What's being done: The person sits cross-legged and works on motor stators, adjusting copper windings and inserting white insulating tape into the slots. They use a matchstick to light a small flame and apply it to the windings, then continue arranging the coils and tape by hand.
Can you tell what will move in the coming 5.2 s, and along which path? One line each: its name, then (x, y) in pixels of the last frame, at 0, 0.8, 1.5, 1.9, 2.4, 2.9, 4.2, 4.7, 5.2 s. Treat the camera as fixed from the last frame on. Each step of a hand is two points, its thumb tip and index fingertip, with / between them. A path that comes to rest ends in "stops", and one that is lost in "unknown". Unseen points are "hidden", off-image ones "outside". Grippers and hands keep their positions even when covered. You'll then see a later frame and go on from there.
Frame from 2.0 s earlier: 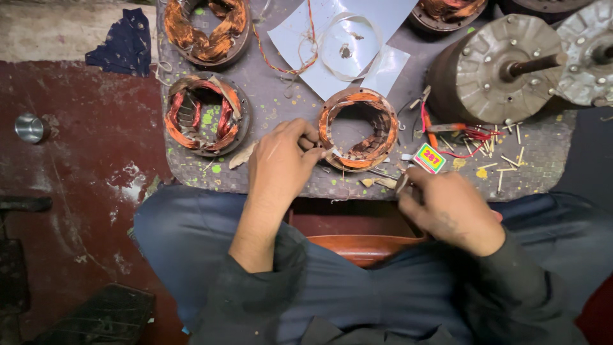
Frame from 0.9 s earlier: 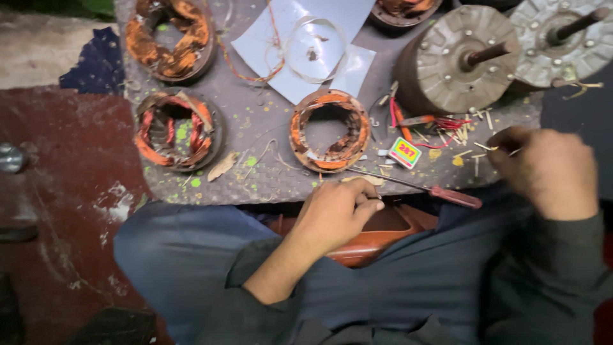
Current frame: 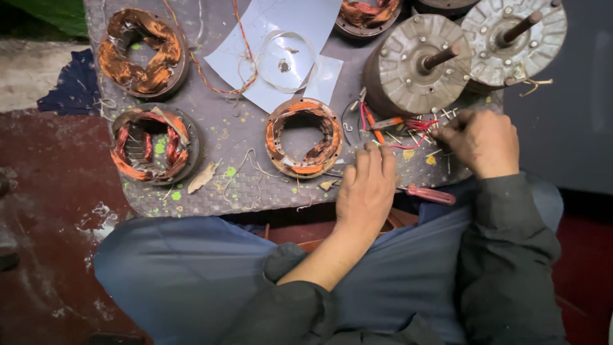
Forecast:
green and yellow matchbox: hidden (396, 149) (407, 174) (336, 204) (338, 204) (338, 210) (350, 178) (352, 184) (326, 163)
wooden matchstick: hidden (445, 137) (453, 133) (397, 157) hidden hidden (422, 154) (411, 233) (385, 158)
left hand: (393, 176)/(380, 144) (387, 176)/(394, 151) (404, 196)/(412, 173) (338, 220)/(337, 168) (339, 219)/(332, 170) (346, 232)/(334, 189) (344, 202)/(342, 176) (345, 207)/(344, 180) (324, 186)/(317, 161)
right hand: (437, 134)/(453, 130) (455, 140)/(449, 124) (476, 134)/(487, 118) (405, 164)/(403, 146) (373, 172)/(364, 162) (358, 169)/(363, 164) (429, 159)/(436, 151) (401, 213)/(416, 212) (399, 148)/(402, 139)

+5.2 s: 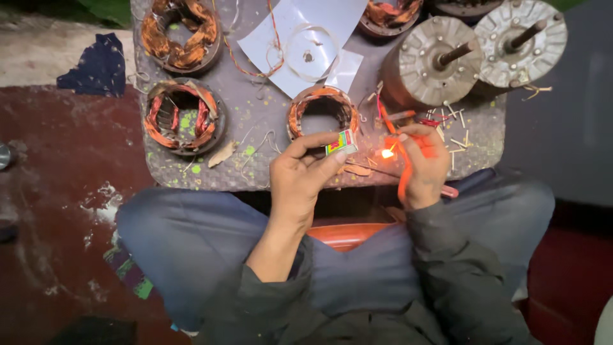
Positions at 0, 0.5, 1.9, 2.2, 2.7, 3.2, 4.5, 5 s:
green and yellow matchbox: (341, 144) (329, 135) (201, 102) (228, 102) (256, 104) (262, 109) stops
wooden matchstick: (394, 147) (388, 150) (387, 150) (384, 150) (383, 147) (380, 145) (369, 186) (359, 193)
left hand: (341, 159)/(336, 138) (328, 151)/(323, 129) (216, 115)/(189, 103) (234, 110)/(218, 97) (242, 94)/(240, 89) (249, 93)/(243, 91) (284, 152)/(274, 133) (293, 148)/(287, 148)
right hand: (407, 138)/(410, 130) (395, 146)/(394, 140) (397, 144)/(396, 136) (398, 143)/(398, 135) (398, 142)/(396, 135) (394, 140)/(394, 133) (384, 189)/(386, 180) (373, 197)/(376, 188)

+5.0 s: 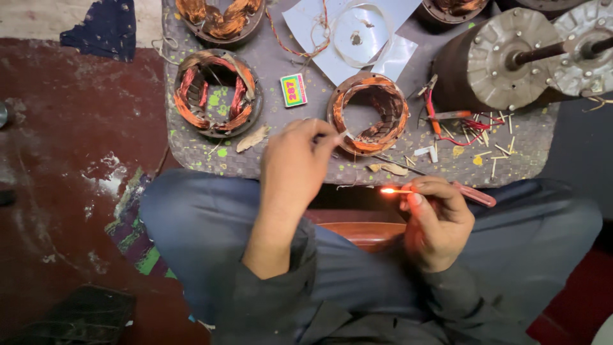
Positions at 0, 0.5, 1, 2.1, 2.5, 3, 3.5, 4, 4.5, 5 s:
wooden matchstick: (399, 192) (402, 194) (410, 206) hidden hidden hidden hidden hidden hidden hidden
left hand: (337, 138)/(329, 136) (332, 100)/(335, 88) (283, 93)/(285, 89) (408, 137)/(415, 120) (413, 139)/(413, 131) (406, 136)/(410, 134) (409, 135)/(410, 133) (413, 139)/(413, 134) (408, 133)/(414, 133) (411, 137)/(415, 136)
right hand: (415, 198)/(421, 189) (418, 200)/(422, 193) (426, 213)/(431, 202) (420, 147)/(426, 136) (421, 141)/(429, 139) (438, 149)/(443, 137) (423, 152)/(424, 153) (429, 147)/(437, 134) (446, 140)/(453, 140) (427, 146)/(425, 150)

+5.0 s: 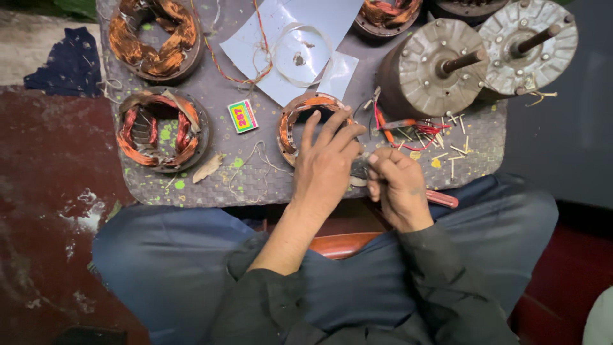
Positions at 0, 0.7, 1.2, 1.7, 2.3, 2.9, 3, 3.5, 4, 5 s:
orange continuity tester with red lead: (403, 127) (373, 128) (388, 132) (364, 238) (328, 236) (325, 217) (323, 215) (316, 216) (316, 214) (325, 210)
left hand: (354, 154)/(358, 151) (297, 186)/(301, 182) (124, 161)/(120, 149) (314, 218)/(326, 195) (266, 191)/(269, 178) (272, 173)/(286, 167) (272, 175)/(286, 164) (274, 171)/(267, 161) (278, 168)/(275, 165) (281, 170)/(278, 168)
right hand: (375, 158)/(375, 162) (384, 136)/(386, 126) (380, 135)/(392, 136) (370, 251)/(376, 245) (414, 200)/(388, 192) (406, 190)/(397, 172) (403, 190)/(394, 171) (398, 188)/(389, 170) (394, 184)/(385, 167) (377, 160)/(375, 162)

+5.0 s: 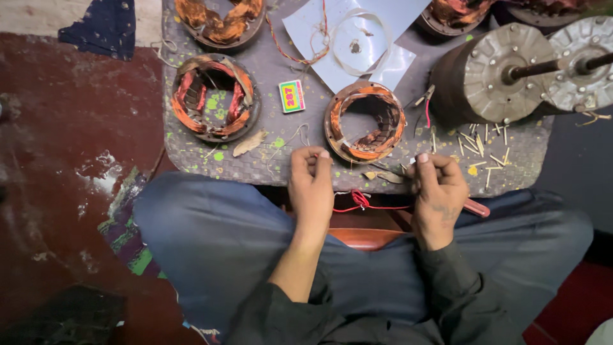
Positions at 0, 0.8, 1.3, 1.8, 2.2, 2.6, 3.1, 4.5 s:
orange continuity tester with red lead: (361, 200) (370, 210) (367, 209) (363, 209) (354, 208) stops
left hand: (324, 155)/(320, 153) (349, 190)/(349, 181) (342, 186)/(343, 176) (328, 175)/(328, 167) (318, 150)/(314, 143) (320, 146)/(317, 139) (323, 148)/(320, 139) (322, 153)/(323, 145)

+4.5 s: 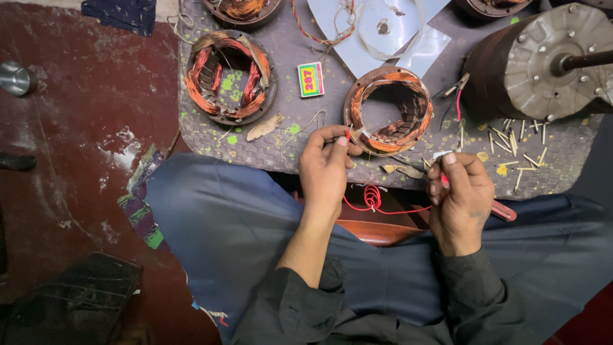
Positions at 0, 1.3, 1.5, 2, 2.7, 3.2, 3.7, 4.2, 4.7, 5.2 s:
orange continuity tester with red lead: (373, 199) (373, 199) (373, 199) (372, 199) (372, 199) (380, 201) (435, 257) (518, 161) (491, 152) (478, 145)
left hand: (345, 139)/(347, 131) (346, 141)/(346, 132) (346, 141)/(347, 132) (346, 141)/(347, 132) (343, 141)/(346, 133) (327, 166)/(328, 153) (434, 262)/(441, 247) (407, 194)/(409, 137) (433, 220)/(492, 213) (427, 199)/(411, 142)
right hand: (452, 156)/(446, 162) (453, 157)/(449, 162) (453, 157)/(449, 162) (453, 157)/(448, 163) (452, 157)/(447, 163) (491, 175)/(482, 162) (423, 260)/(417, 243) (514, 167)/(522, 158) (481, 156)/(487, 144) (464, 153)/(479, 135)

